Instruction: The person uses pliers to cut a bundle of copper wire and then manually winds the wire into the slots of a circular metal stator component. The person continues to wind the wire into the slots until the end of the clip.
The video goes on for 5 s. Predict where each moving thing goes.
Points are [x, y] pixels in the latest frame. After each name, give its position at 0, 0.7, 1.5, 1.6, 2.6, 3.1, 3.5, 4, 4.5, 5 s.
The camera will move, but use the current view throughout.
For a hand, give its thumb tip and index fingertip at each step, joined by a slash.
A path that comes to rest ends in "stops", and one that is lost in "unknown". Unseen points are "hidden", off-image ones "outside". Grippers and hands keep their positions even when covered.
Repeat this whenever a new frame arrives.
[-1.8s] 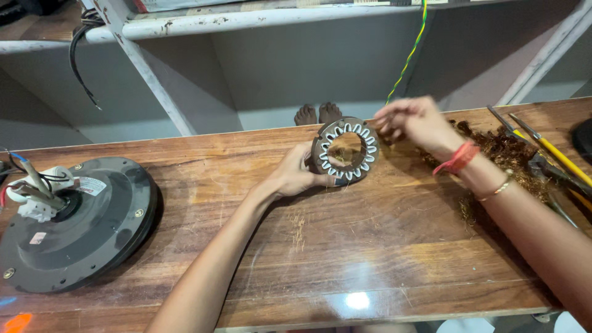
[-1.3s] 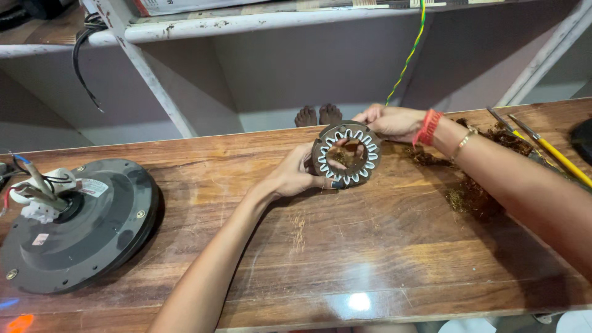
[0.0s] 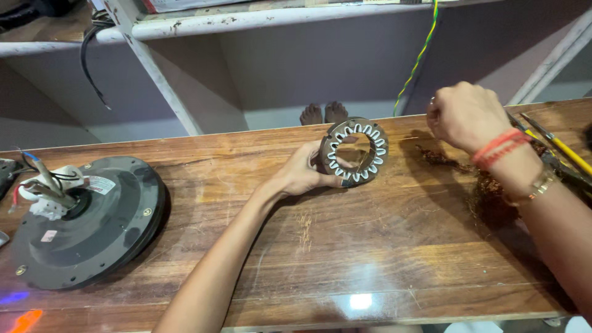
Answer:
thin copper wire strand with small tangle: hidden hidden [355, 185] [357, 188] [360, 198] [374, 209] [371, 199] [365, 184] [360, 171] [343, 175]
left hand: [342, 186]/[352, 146] [339, 185]/[337, 160] [339, 185]/[339, 160] [339, 185]/[340, 158] [343, 185]/[341, 161] [344, 185]/[340, 160] [343, 184]/[337, 162] [341, 183]/[340, 160] [343, 184]/[341, 158] [339, 186]/[343, 156]
right hand: [436, 118]/[434, 120] [419, 148]/[415, 139] [374, 205]/[360, 189] [374, 211]/[364, 193] [364, 214]/[375, 214] [384, 238]/[389, 234] [312, 260]/[312, 244] [298, 184]/[296, 149] [370, 180]/[366, 171] [355, 180]/[347, 175]

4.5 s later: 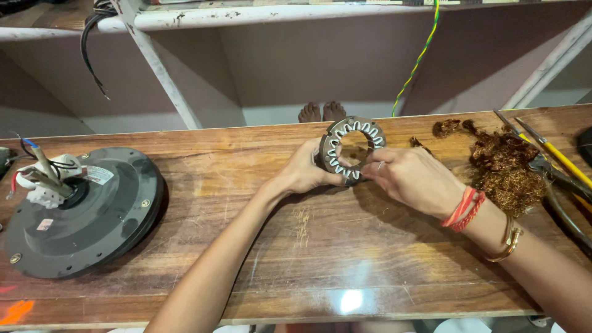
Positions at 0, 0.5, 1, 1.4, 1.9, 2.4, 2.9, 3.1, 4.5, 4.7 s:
thin copper wire strand with small tangle: [363, 170] [346, 173] [346, 171] [345, 166] [348, 170] [364, 175] [364, 181] [372, 180] [352, 170] [351, 168]
left hand: [345, 183]/[343, 157] [341, 185]/[345, 155] [344, 184]/[346, 153] [345, 182]/[348, 152] [344, 185]/[345, 136] [345, 181]/[348, 137] [349, 183]/[348, 137] [349, 182]/[350, 134] stops
right hand: [372, 179]/[368, 170] [358, 179]/[349, 174] [354, 172]/[346, 164] [355, 167]/[342, 161] [355, 171]/[344, 168] [385, 179]/[371, 175] [375, 181]/[366, 179] [379, 179]/[376, 178] [360, 172]/[354, 169] [359, 171]/[353, 168]

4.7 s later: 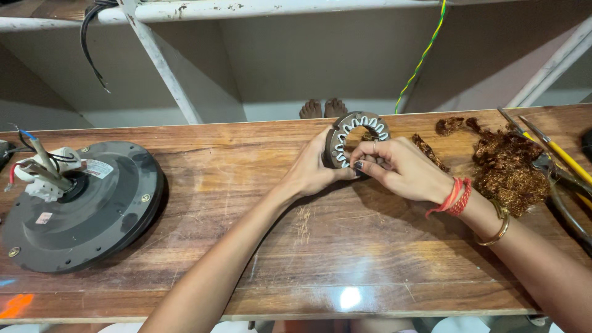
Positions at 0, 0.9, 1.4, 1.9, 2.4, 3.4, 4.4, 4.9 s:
thin copper wire strand with small tangle: [353, 165] [357, 161] [366, 152] [357, 146] [359, 149] [360, 151] [364, 164] [367, 172]
left hand: [356, 176]/[350, 127] [359, 164]/[340, 127] [358, 164]/[344, 124] [358, 171]/[348, 121] stops
right hand: [361, 167]/[355, 164] [370, 171]/[362, 162] [375, 154]/[370, 147] [362, 152]/[363, 150] [365, 155]/[368, 156] [366, 155]/[370, 148] [372, 168]/[369, 162] [382, 175]/[373, 169]

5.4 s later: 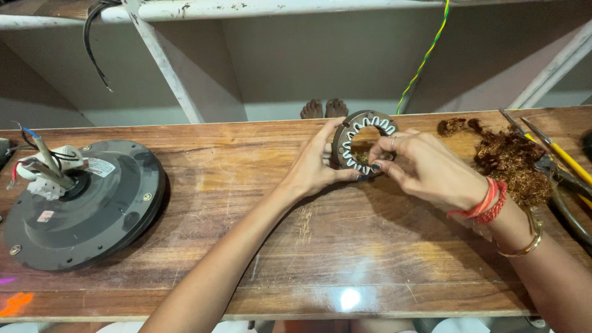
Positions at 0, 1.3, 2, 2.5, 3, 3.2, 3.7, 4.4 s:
thin copper wire strand with small tangle: [371, 163] [370, 163] [356, 176] [357, 167] [355, 167] [356, 165] [362, 153] [358, 155]
right hand: [383, 168]/[374, 159] [379, 163]/[368, 166] [372, 180]/[360, 174] [364, 171]/[355, 168] [363, 168]/[354, 167] [365, 168]/[357, 164] [370, 154]/[367, 148] [367, 157]/[367, 151]

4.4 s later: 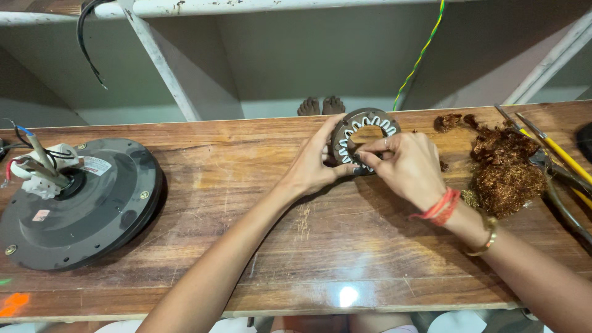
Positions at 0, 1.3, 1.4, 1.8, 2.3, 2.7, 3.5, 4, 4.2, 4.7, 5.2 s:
right hand: [364, 154]/[365, 148] [364, 166]/[356, 161] [363, 164]/[355, 161] [363, 166]/[357, 159] [371, 154]/[368, 149] [363, 154]/[367, 146] [363, 152]/[362, 145] [362, 151]/[365, 151] [362, 152]/[366, 151] [366, 152]/[375, 159] [368, 157]/[370, 157]

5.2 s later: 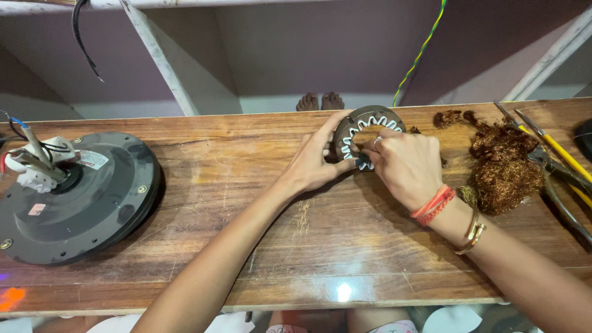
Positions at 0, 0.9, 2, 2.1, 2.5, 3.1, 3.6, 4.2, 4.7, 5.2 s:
thin copper wire strand with small tangle: [361, 148] [361, 157] [361, 163] [359, 162] [351, 159] [351, 160] [354, 149] [374, 143] [343, 162] [357, 139]
left hand: [355, 165]/[353, 111] [355, 162]/[350, 109] [354, 166]/[341, 108] [353, 166]/[343, 108] [351, 166]/[343, 109] [353, 160]/[345, 107] [352, 163]/[342, 108] [352, 164]/[346, 110] stops
right hand: [367, 153]/[369, 153] [372, 166]/[370, 160] [375, 167]/[369, 159] [375, 168]/[367, 159] [362, 160]/[352, 152] [361, 161]/[351, 158] [374, 160]/[361, 145] [385, 146]/[379, 136] [355, 165]/[345, 160] [376, 146]/[360, 137]

